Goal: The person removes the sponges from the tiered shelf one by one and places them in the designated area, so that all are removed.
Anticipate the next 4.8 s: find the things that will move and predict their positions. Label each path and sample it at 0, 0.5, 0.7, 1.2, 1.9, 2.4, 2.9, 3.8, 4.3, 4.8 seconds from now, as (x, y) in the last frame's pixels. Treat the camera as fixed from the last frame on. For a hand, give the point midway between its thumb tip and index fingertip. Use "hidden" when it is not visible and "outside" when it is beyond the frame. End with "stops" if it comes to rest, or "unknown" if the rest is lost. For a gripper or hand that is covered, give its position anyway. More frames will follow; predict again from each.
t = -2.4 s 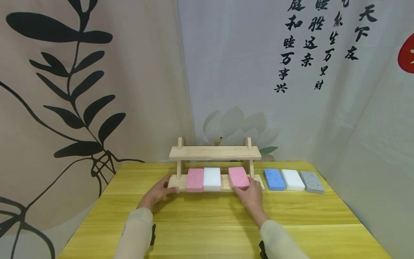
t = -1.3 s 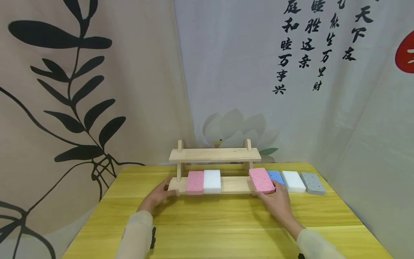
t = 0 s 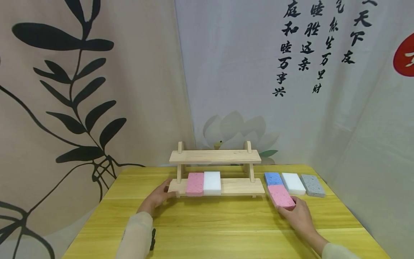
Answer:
right hand: (280, 202) (280, 204) (280, 205) (281, 205) (274, 193) (258, 185) (240, 180) (213, 180) (207, 184) (206, 185)

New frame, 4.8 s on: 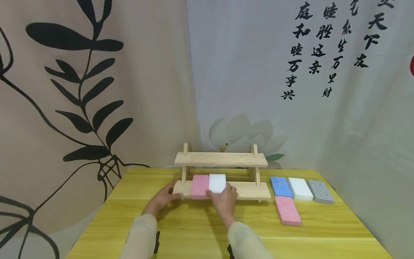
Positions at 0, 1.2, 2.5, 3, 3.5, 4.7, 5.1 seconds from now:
white sponge: (217, 183) (227, 185) (244, 188) (254, 191) (266, 194) (298, 195) (306, 200)
right hand: (211, 187) (223, 188) (241, 190) (251, 192) (264, 195) (295, 197) (303, 201)

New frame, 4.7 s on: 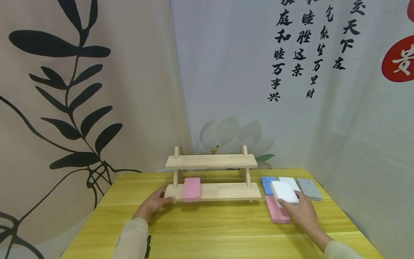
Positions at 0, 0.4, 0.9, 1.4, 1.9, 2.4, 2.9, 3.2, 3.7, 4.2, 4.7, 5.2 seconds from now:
white sponge: (285, 193) (292, 197) (298, 202) (298, 204) (298, 205) stops
right hand: (284, 195) (291, 199) (296, 203) (297, 205) (297, 206) (298, 207) (297, 202) (295, 197) (285, 192) (271, 189) (258, 185) (245, 183)

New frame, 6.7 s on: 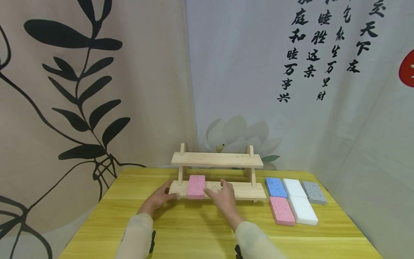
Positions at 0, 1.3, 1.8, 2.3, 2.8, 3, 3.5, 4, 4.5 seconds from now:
pink sponge: (196, 186) (196, 185) (196, 185) (198, 185) (208, 185) (215, 187) (232, 190) (250, 191) (267, 194)
right hand: (209, 184) (193, 188) (191, 189) (194, 189) (206, 189) (212, 191) (231, 193) (250, 194) (267, 197)

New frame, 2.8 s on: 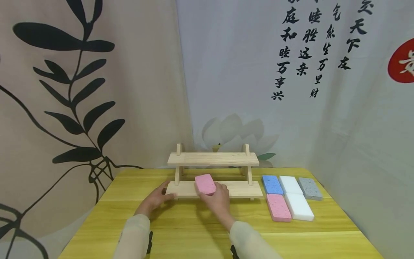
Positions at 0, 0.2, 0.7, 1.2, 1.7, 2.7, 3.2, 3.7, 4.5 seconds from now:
pink sponge: (205, 184) (212, 186) (229, 189) (247, 190) (263, 191) (294, 192) (309, 196) (319, 200) (322, 206)
right hand: (202, 188) (209, 190) (228, 192) (246, 193) (263, 194) (293, 195) (307, 199) (319, 203) (323, 208)

